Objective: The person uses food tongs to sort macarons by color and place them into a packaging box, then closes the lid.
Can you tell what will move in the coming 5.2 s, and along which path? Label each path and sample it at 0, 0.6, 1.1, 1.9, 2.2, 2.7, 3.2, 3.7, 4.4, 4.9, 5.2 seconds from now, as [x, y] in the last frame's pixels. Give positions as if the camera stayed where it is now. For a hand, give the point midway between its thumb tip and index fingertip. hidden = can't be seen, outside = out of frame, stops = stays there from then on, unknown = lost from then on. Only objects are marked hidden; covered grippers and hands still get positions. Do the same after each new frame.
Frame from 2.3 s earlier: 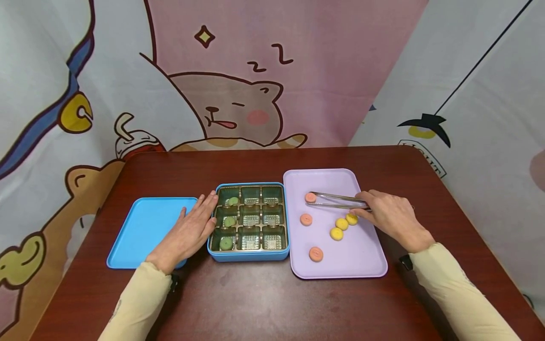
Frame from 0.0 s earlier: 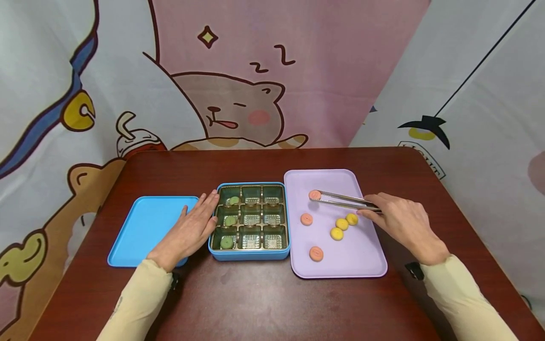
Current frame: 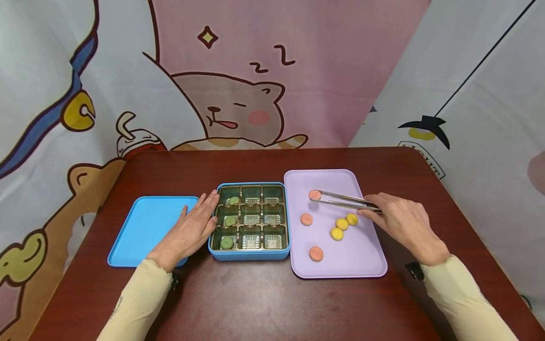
metal food tongs: [364, 204] [363, 202] [359, 200] [344, 195] [334, 192] [323, 190] [314, 190] [306, 190] [297, 189] stops
pink macaron: [315, 195] [313, 191] [308, 189] [291, 185] [280, 184] [269, 184] [261, 187] [255, 190] [249, 191] stops
right hand: [369, 210] [370, 208] [365, 206] [350, 201] [339, 198] [327, 196] [317, 196] [308, 195] [299, 192] stops

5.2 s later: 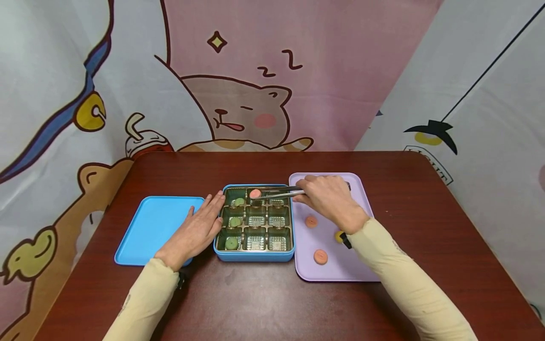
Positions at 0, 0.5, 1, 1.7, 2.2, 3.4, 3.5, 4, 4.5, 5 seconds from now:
metal food tongs: [299, 190] [298, 191] [302, 194] [338, 203] [361, 219] [363, 229] stops
right hand: [305, 197] [303, 198] [308, 197] [344, 209] [367, 226] [369, 235] stops

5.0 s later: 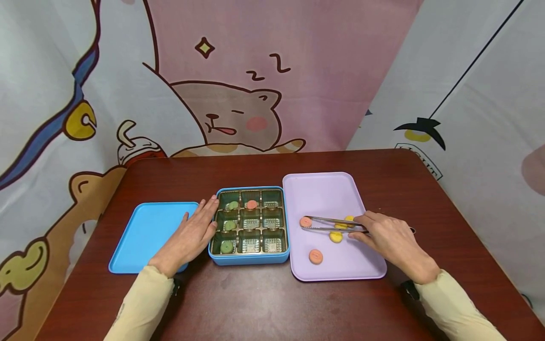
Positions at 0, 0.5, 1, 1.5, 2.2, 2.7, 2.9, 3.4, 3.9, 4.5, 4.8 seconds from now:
metal food tongs: [354, 226] [355, 227] [358, 226] [363, 223] [363, 218] [359, 215] [355, 214] [344, 213] [334, 211] [322, 209] [316, 209]
pink macaron: [306, 222] [306, 222] [309, 219] [310, 213] [309, 207] [302, 205] [298, 204] [287, 206] [277, 206] [265, 207] [260, 209]
right hand: [360, 231] [360, 231] [363, 231] [367, 229] [366, 224] [362, 220] [358, 219] [349, 218] [336, 215] [322, 215] [317, 215]

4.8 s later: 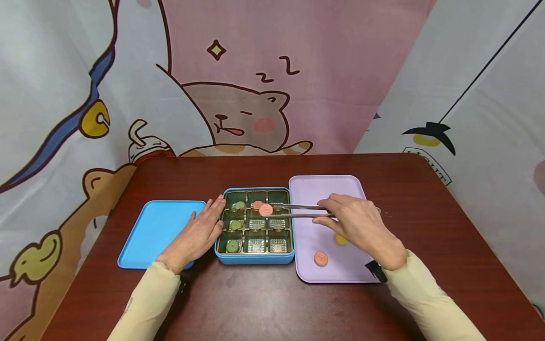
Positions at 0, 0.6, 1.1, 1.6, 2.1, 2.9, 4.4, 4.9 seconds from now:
metal food tongs: [322, 211] [311, 213] [305, 210] [300, 208] [297, 207] [301, 208] [352, 228] [366, 243]
pink macaron: [266, 209] [258, 215] [256, 217] [254, 219] [254, 220] [255, 225] stops
right hand: [323, 217] [312, 218] [307, 215] [305, 214] [301, 215] [305, 214] [356, 233] [369, 248]

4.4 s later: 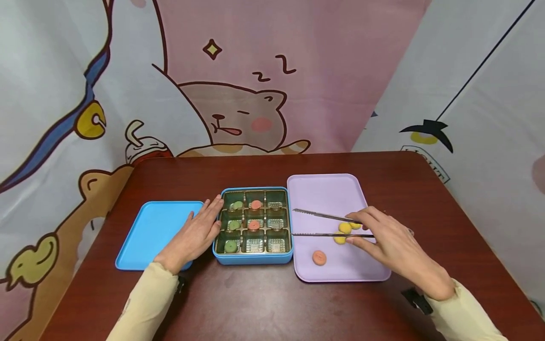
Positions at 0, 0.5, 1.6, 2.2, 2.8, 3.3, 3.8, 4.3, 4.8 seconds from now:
metal food tongs: [350, 227] [364, 242] [374, 253] [373, 252] [375, 251] [376, 246] [377, 243] [374, 239] [361, 235]
pink macaron: [319, 258] [319, 258] [319, 258] [319, 257] [320, 253] [319, 246] [318, 242] [313, 237] [303, 235]
right hand: [354, 232] [367, 246] [377, 258] [376, 257] [377, 255] [378, 252] [380, 249] [376, 244] [366, 240]

